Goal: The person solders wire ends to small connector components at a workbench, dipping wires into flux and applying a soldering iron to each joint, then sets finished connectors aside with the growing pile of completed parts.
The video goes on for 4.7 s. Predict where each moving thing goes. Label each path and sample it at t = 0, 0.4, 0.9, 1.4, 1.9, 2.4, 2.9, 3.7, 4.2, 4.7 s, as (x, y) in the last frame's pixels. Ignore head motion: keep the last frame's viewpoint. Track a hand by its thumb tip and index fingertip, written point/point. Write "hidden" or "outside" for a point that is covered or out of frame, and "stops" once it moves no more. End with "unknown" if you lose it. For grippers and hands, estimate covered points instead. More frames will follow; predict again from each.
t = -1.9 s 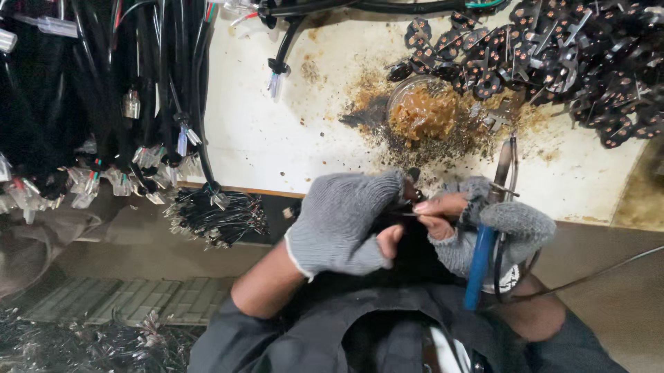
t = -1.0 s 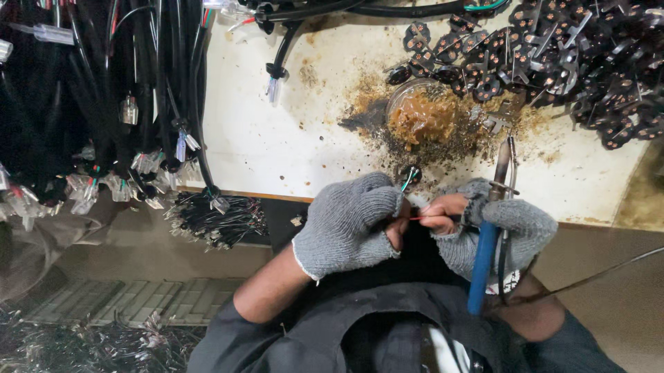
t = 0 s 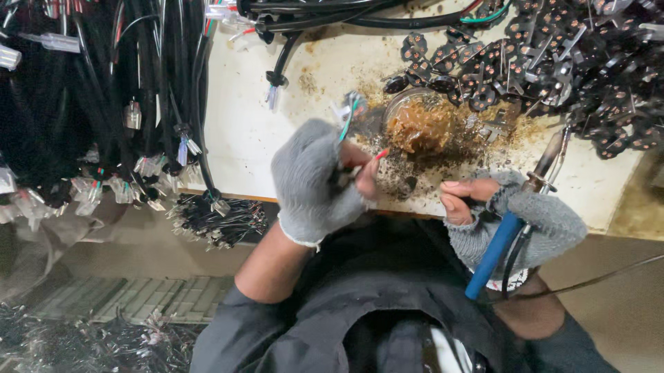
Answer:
blue-handled soldering iron: (516, 214) (515, 225) (465, 214) (466, 217) (468, 261) (454, 264) (452, 259) (455, 260) (461, 267) (477, 224)
black cable with round connector: (340, 157) (396, 238) (392, 200) (400, 199) stops
left hand: (380, 164)/(362, 167) (420, 283)/(409, 267) (395, 219)/(391, 202) (398, 216)/(392, 195) (400, 214)/(394, 201) (401, 219)/(394, 202) (403, 207)/(394, 196) (403, 205)/(392, 195) (402, 206)/(394, 195) (403, 217)/(393, 195)
right hand: (437, 201)/(444, 186) (448, 227)/(447, 197) (418, 193)/(422, 183) (416, 202)/(427, 184) (428, 259)/(446, 229) (435, 257)/(432, 242) (430, 254)/(431, 239) (435, 253)/(439, 244) (434, 256)/(442, 244) (437, 223)/(436, 215)

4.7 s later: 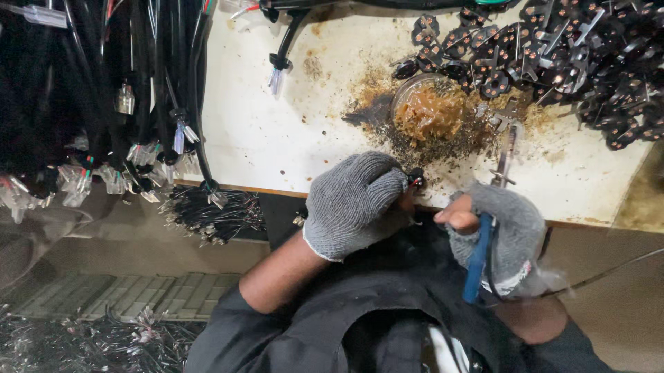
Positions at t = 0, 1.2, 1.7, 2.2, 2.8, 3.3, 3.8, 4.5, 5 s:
blue-handled soldering iron: (490, 214) (572, 166) (578, 159) (507, 197) (466, 208) (512, 206) (521, 203) (482, 198) (505, 219)
black cable with round connector: (408, 188) (407, 186) (409, 185) (408, 188) (409, 187) (404, 186) (375, 207) hidden hidden
black cable with colored wire ends: (195, 109) (195, 109) (195, 109) (195, 109) (195, 109) (195, 109) (195, 109) (189, 104) (315, 165)
small round black connector: hidden hidden (500, 119) (451, 176) (442, 170) (452, 162) (449, 163) (438, 170) (436, 168)
left hand: (410, 208)/(401, 185) (411, 195)/(402, 185) (408, 205)/(401, 185) (409, 194)/(399, 185) (407, 197)/(399, 184) (406, 197)/(394, 191) (352, 228)/(356, 205) (207, 106)/(178, 94) (291, 199)/(279, 175)
right hand: (449, 213)/(446, 205) (534, 168)/(560, 126) (499, 127)/(514, 135) (457, 178)/(468, 180) (438, 215)/(444, 187) (432, 201)/(463, 179) (449, 192)/(485, 171) (434, 173)/(454, 182) (450, 189)/(465, 186)

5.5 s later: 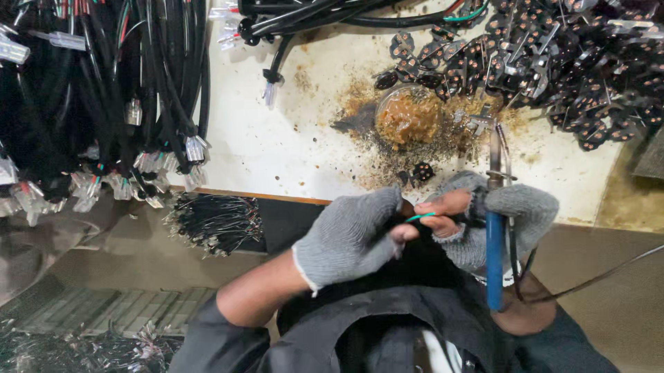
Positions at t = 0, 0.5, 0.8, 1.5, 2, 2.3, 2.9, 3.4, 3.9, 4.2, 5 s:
blue-handled soldering iron: (495, 212) (487, 214) (480, 239) (489, 209) (496, 211) (494, 210) (494, 213) (492, 213) (482, 197) (465, 196) (465, 239)
black cable with colored wire ends: (407, 218) (401, 227) (377, 201) (393, 210) (390, 213) (389, 213) (381, 214) (384, 214) (341, 143) (347, 140) (384, 199)
small round black connector: (422, 172) (422, 172) (422, 172) (422, 172) (422, 172) (422, 172) (422, 172) (422, 172) (421, 171) (420, 172) (405, 179)
left hand: (414, 239)/(404, 212) (398, 239)/(386, 235) (389, 228)/(399, 192) (403, 218)/(397, 210) (402, 221)/(399, 215) (402, 221)/(399, 214) (396, 218)/(394, 213) (400, 225)/(397, 214) (367, 139)/(353, 139) (377, 137)/(361, 137) (391, 213)/(387, 195)
right hand: (426, 217)/(430, 211) (442, 224)/(424, 222) (412, 214)/(426, 217) (420, 221)/(428, 219) (427, 220)/(432, 212) (425, 216)/(422, 208) (420, 215)/(430, 210) (420, 216)/(432, 210) (435, 179)/(453, 188) (427, 186)/(434, 179) (433, 262)/(449, 209)

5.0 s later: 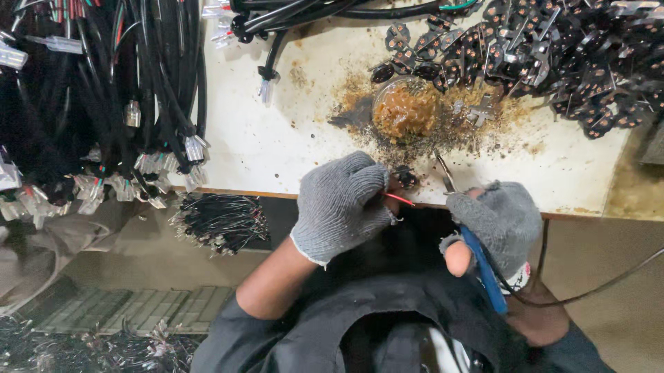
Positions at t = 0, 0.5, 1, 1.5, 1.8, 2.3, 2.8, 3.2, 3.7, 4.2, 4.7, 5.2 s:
blue-handled soldering iron: (469, 233) (468, 250) (452, 248) (466, 252) (462, 251) (454, 252) (472, 234) (488, 196) (492, 203) (499, 207) (498, 207) (492, 209)
left hand: (393, 208)/(389, 191) (397, 204)/(386, 186) (396, 204)/(385, 189) (399, 203)/(390, 184) (400, 202)/(389, 185) (400, 201)/(395, 184) (399, 199)/(393, 181) (401, 205)/(394, 181) (402, 204)/(391, 182) (403, 207)/(397, 181) (405, 212)/(397, 206) (401, 214)/(395, 205)
right hand: (437, 257)/(453, 203) (441, 240)/(443, 225) (437, 249)/(440, 242) (439, 239)/(441, 227) (436, 241)/(440, 228) (437, 244)/(435, 237) (435, 234)/(456, 206) (429, 203)/(444, 177) (421, 198)/(432, 188) (432, 203)/(436, 193) (443, 212)/(444, 197) (423, 210)/(430, 207)

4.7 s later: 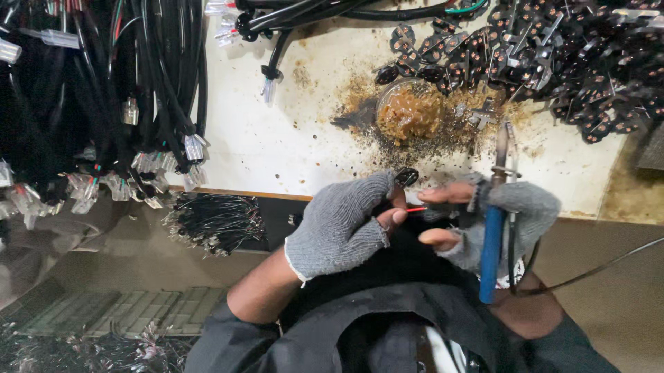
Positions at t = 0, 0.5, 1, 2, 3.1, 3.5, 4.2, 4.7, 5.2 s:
blue-handled soldering iron: (495, 210) (489, 211) (487, 219) (489, 185) (489, 205) (446, 205) (451, 190) (449, 197) (451, 190)
black cable with colored wire ends: (386, 207) (390, 207) (392, 213) (340, 97) (378, 200) (394, 207) (383, 173) (389, 176) (389, 174)
small round black connector: (407, 177) (401, 172) (395, 175) (349, 52) (414, 175) (409, 195) (402, 162) stops
left hand: (405, 215)/(397, 208) (401, 217)/(395, 208) (408, 221)/(393, 220) (370, 108)/(357, 105) (403, 230)/(391, 220) (391, 236)/(381, 223) (391, 177)/(380, 174) (394, 180)/(382, 173) (395, 179)/(385, 173)
right hand: (441, 215)/(442, 200) (422, 212)/(428, 209) (421, 216)/(424, 211) (437, 165)/(445, 163) (420, 198)/(442, 173) (415, 193)/(412, 177) (407, 175)/(432, 161) (406, 178)/(426, 164) (406, 182)/(417, 161)

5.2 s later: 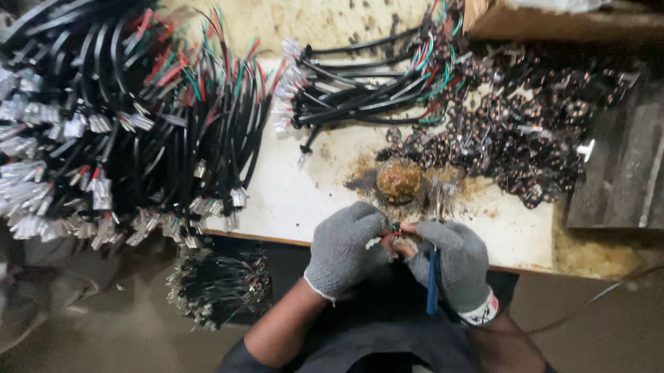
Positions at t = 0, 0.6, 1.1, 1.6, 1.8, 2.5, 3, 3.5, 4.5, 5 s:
blue-handled soldering iron: (434, 251) (437, 254) (449, 272) (445, 304) (437, 304) (443, 302) (446, 308) (439, 308) (460, 252) (443, 252)
right hand: (398, 244)/(406, 226) (405, 248)/(410, 230) (413, 273)/(421, 243) (421, 289)/(419, 274) (419, 299)/(415, 279) (425, 290)/(421, 274) (428, 299)/(423, 280) (420, 299)/(418, 282) (451, 245)/(437, 231) (408, 238)/(411, 231)

